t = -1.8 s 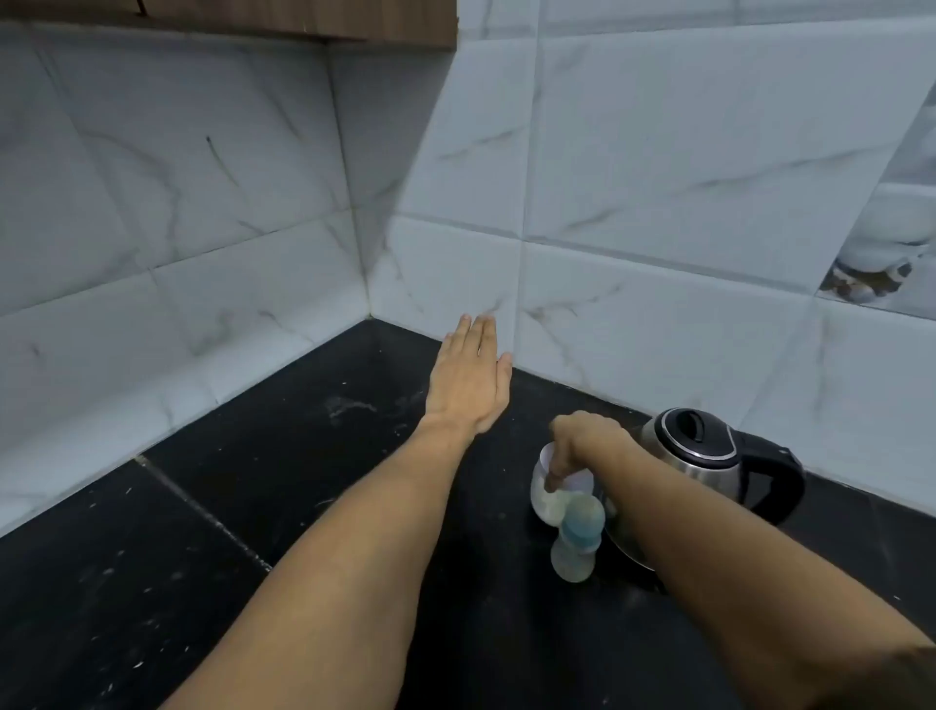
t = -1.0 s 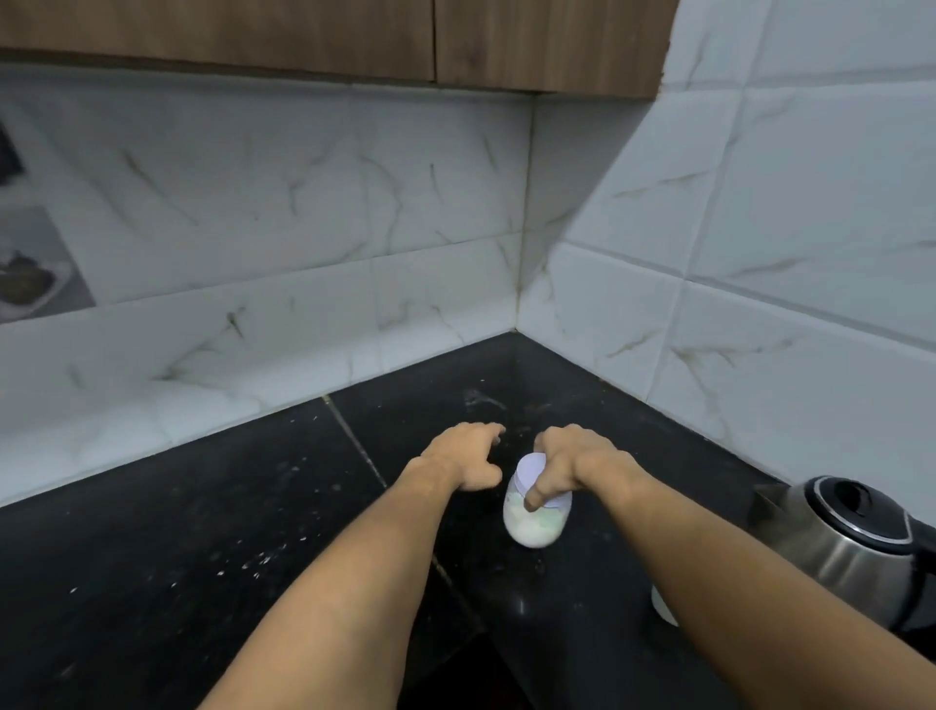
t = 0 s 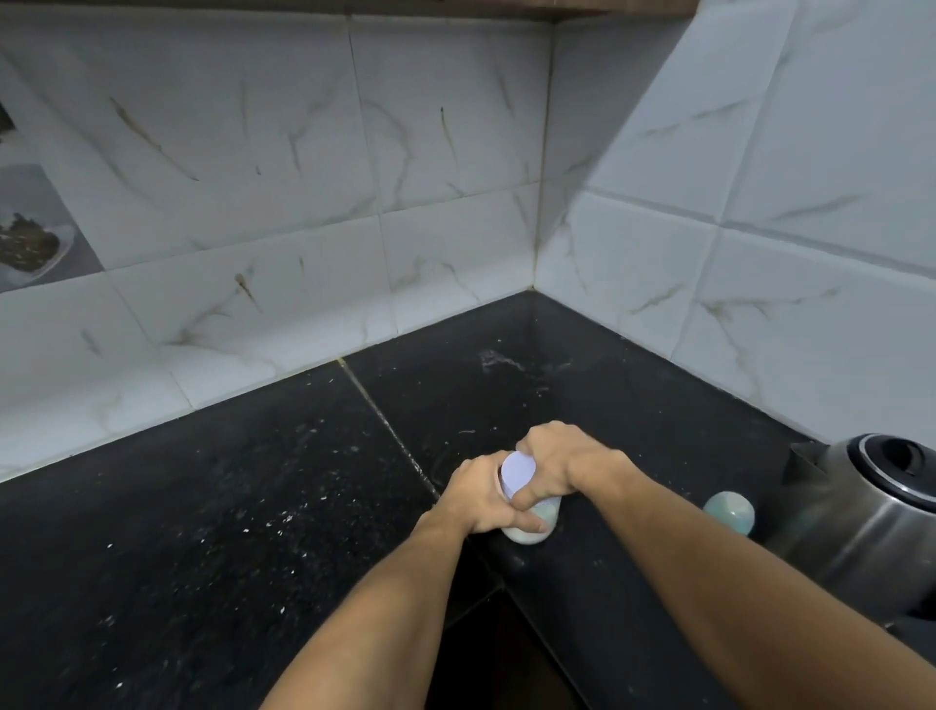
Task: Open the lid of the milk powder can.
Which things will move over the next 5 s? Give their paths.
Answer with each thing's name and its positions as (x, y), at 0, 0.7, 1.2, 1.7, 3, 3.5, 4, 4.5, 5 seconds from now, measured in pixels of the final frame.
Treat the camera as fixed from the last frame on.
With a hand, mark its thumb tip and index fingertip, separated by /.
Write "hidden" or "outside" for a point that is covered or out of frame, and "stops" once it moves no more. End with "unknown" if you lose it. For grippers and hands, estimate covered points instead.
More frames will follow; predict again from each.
clear jar of milk powder: (529, 517) (533, 516) (532, 516) (533, 512) (530, 514) (532, 514) (530, 515) (530, 515) (528, 496)
lavender jar lid: (522, 474) (525, 474) (525, 473) (525, 470) (524, 474) (525, 472) (524, 472) (523, 474) (509, 373)
left hand: (544, 527)/(526, 477) (546, 534)/(526, 483) (541, 535)/(523, 486) (542, 533)/(523, 483) (542, 536)/(524, 486) (542, 534)/(524, 485) (543, 536)/(522, 487) (542, 535)/(525, 487) (514, 544)/(484, 448)
right hand: (517, 508)/(533, 478) (519, 502)/(536, 466) (519, 505)/(534, 468) (520, 502)/(533, 460) (533, 504)/(530, 476) (528, 506)/(531, 466) (521, 506)/(530, 455) (540, 506)/(511, 453) (488, 398)/(509, 348)

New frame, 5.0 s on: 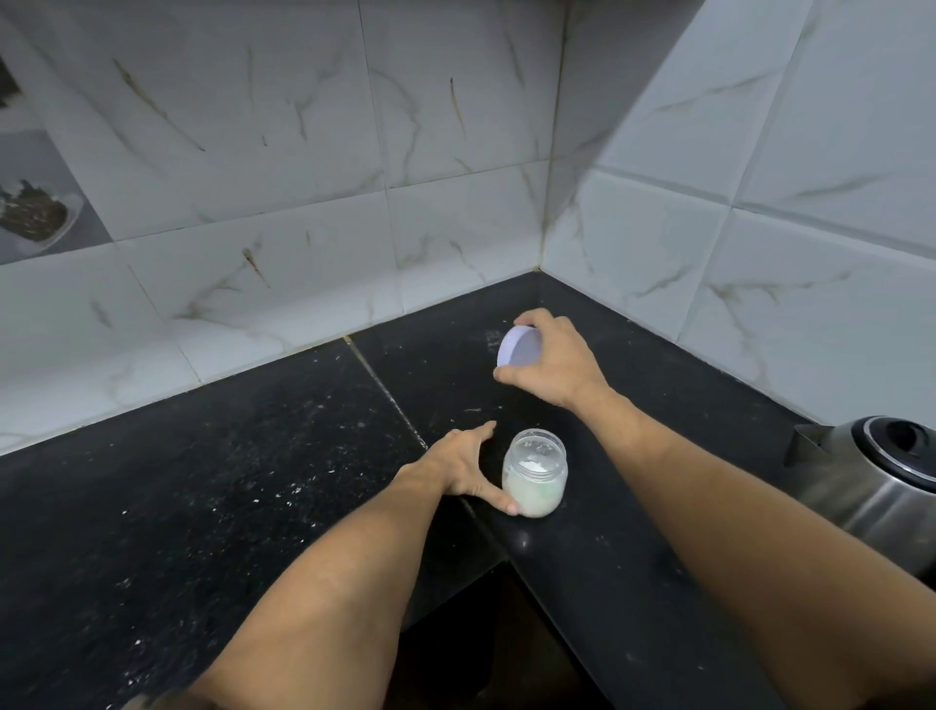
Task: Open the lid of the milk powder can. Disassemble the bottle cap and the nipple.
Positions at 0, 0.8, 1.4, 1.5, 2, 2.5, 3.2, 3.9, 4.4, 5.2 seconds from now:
lavender jar lid: (518, 348) (445, 416) (460, 434) stops
small baby bottle: hidden (702, 520) (702, 520) (702, 520) (702, 520) (703, 531) (678, 533) (678, 535) stops
clear dome bottle cap: (731, 486) (731, 486) (731, 486) (731, 486) (731, 486) (721, 482) (702, 489) (719, 484) (771, 510) (749, 630)
teal bottle ring with nipple: hidden (719, 503) (719, 503) (719, 503) (719, 503) (719, 503) (693, 507) (697, 507) (711, 516) (698, 509)
left hand: (519, 515)/(489, 423) (433, 364)/(438, 351) (477, 332)/(482, 321) (522, 333)/(530, 319) (659, 422)/(678, 401) (689, 501)/(697, 456) (704, 546)/(691, 514) (703, 547)/(689, 509) (707, 557)/(695, 518) (697, 551)/(680, 507)
right hand: (496, 373)/(518, 324) (450, 428)/(465, 413) (495, 370)/(503, 363) (546, 360)/(552, 355) (711, 439)/(709, 426) (721, 505)/(715, 480) (702, 523)/(698, 491) (721, 510)/(714, 469) (755, 530)/(771, 501) (759, 652)/(755, 606)

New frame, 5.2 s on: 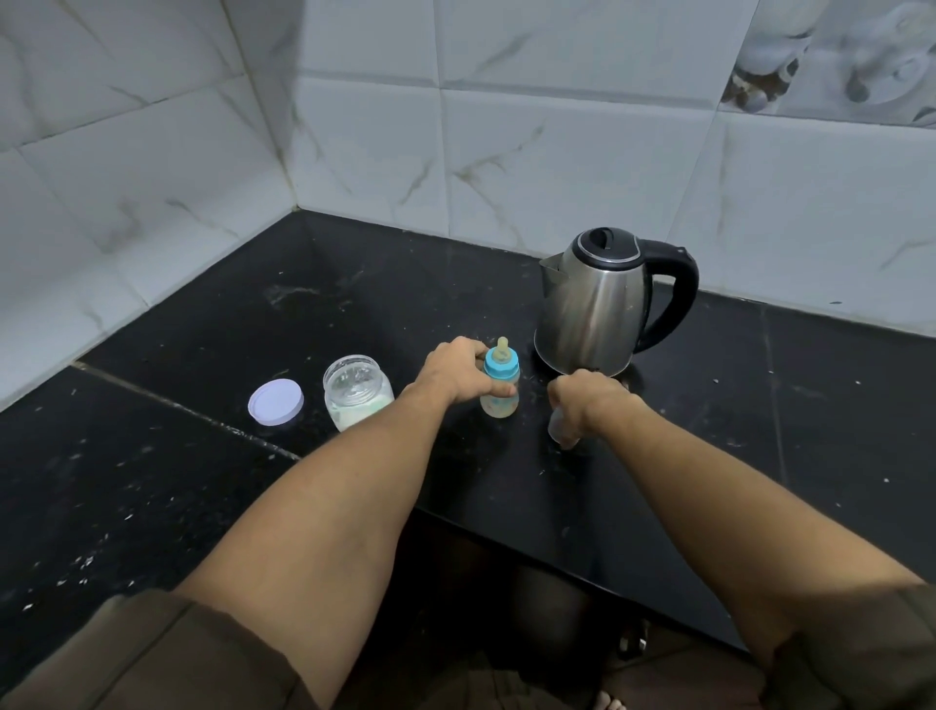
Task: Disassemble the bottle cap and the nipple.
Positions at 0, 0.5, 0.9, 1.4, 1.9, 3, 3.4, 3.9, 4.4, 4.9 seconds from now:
right hand: (571, 438)/(561, 409) (492, 376)/(507, 342) (489, 372)/(506, 347) (495, 375)/(503, 357) (501, 380)/(497, 363) (490, 369)/(502, 346) (510, 376)/(491, 356) (499, 375)/(499, 350) (485, 362)/(496, 335) (506, 372)/(489, 354)

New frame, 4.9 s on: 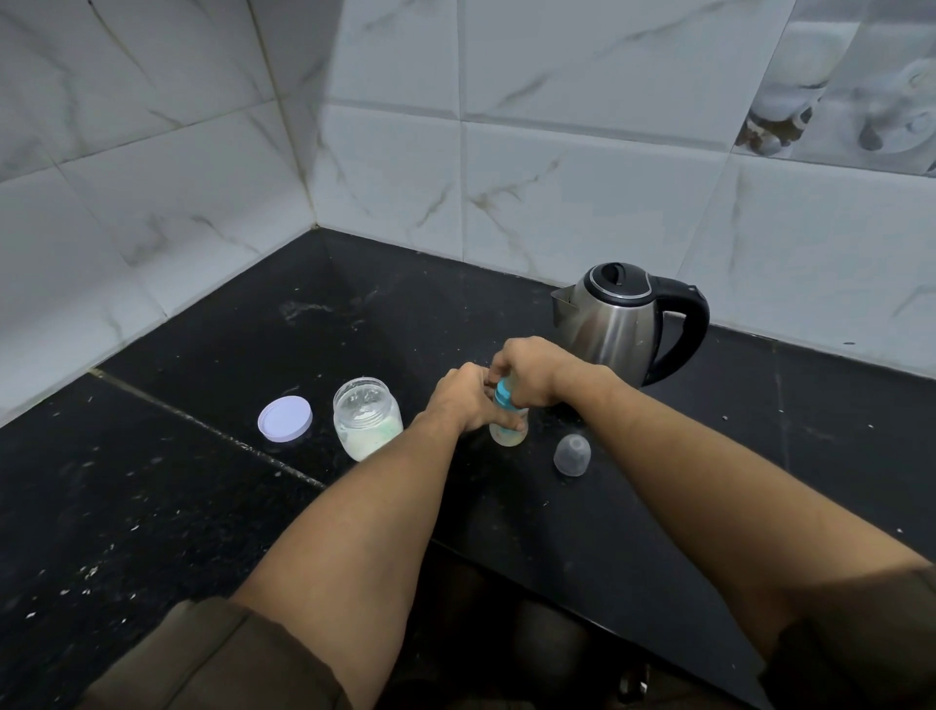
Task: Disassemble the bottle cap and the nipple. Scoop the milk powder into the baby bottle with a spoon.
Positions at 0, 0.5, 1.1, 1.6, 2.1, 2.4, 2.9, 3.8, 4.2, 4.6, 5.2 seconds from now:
teal bottle ring with nipple: (506, 391) (507, 391) (506, 388) (508, 385) (507, 389) (506, 388) (532, 350) (569, 497) (560, 508) (568, 515) (568, 515)
left hand: (517, 428)/(504, 401) (517, 428)/(507, 402) (519, 429)/(507, 403) (519, 428)/(504, 402) (519, 429)/(505, 401) (518, 428)/(504, 398) (522, 429)/(507, 397) (515, 348)/(491, 341) (480, 346)/(464, 337) (364, 321)/(378, 343) (364, 466)/(347, 391)
right hand: (514, 402)/(498, 383) (512, 398)/(503, 380) (506, 398)/(510, 379) (502, 395)/(514, 368) (518, 400)/(500, 374) (509, 400)/(508, 375) (521, 356)/(519, 331) (575, 505)/(570, 482) (553, 524)/(570, 490) (446, 372)/(444, 378) (360, 390)/(356, 402)

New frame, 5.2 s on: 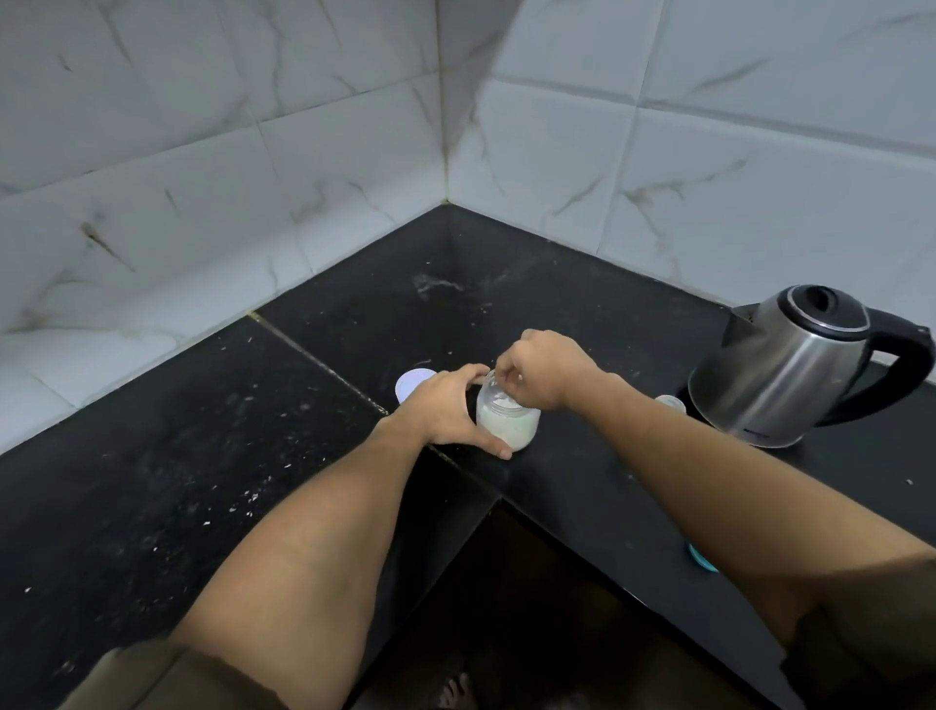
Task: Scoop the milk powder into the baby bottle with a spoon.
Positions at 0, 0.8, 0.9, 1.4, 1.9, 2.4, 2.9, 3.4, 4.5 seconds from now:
clear jar of milk powder: (507, 416) (519, 353) (525, 348) (536, 325) (556, 314) (590, 312) (592, 298) (593, 296) (584, 291)
small pale green measuring scoop: hidden (527, 353) (527, 353) hidden hidden hidden (599, 293) (600, 293) (603, 286)
left hand: (507, 455)/(488, 375) (542, 383)/(521, 340) (545, 379)/(525, 339) (556, 355)/(538, 319) (581, 344)/(558, 305) (615, 344)/(591, 303) (619, 329)/(588, 286) (622, 326)/(592, 282) (609, 320)/(565, 277)
right hand: (511, 378)/(503, 389) (546, 349)/(512, 343) (549, 344)/(516, 344) (546, 334)/(544, 337) (571, 305)/(575, 325) (592, 318)/(593, 329) (605, 282)/(600, 295) (618, 292)/(624, 300) (615, 271)/(619, 284)

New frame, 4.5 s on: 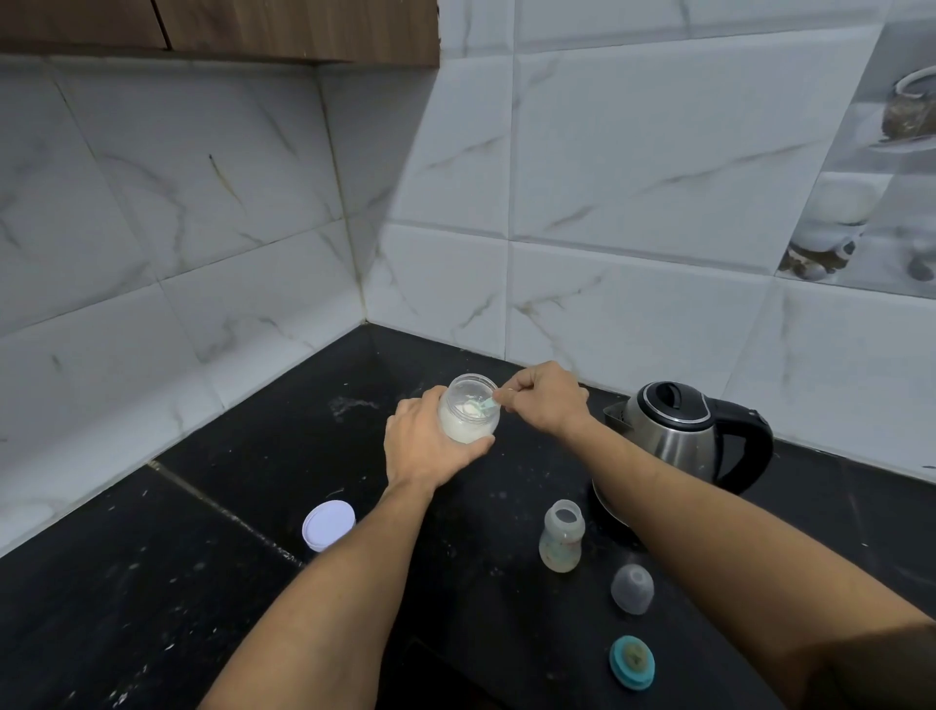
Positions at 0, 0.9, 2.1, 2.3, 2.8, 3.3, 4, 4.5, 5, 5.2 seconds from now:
clear jar of milk powder: (468, 411) (464, 403) (462, 428) (442, 457) (391, 512) stops
small baby bottle: (562, 537) (562, 537) (562, 537) (562, 537) (562, 537) (562, 537) (562, 537) (558, 529) (542, 447) (538, 434)
small pale green measuring scoop: (484, 404) (479, 394) (482, 408) (462, 419) (409, 458) (417, 443) (591, 406) (599, 437) (578, 407) (567, 398)
left hand: (494, 436)/(453, 398) (491, 427)/(450, 391) (489, 452)/(436, 422) (466, 472)/(410, 451) (420, 525)/(363, 507) (431, 512)/(328, 456) (590, 538)/(517, 439) (577, 554)/(556, 515) (563, 463)/(545, 433) (557, 449)/(538, 418)
right hand: (493, 389)/(499, 401) (495, 387)/(498, 396) (502, 398)/(505, 412) (482, 411)/(486, 423) (432, 446)/(436, 456) (443, 429)/(445, 440) (618, 410)/(619, 415) (624, 437)/(628, 444) (602, 407)/(602, 417) (590, 397)/(589, 410)

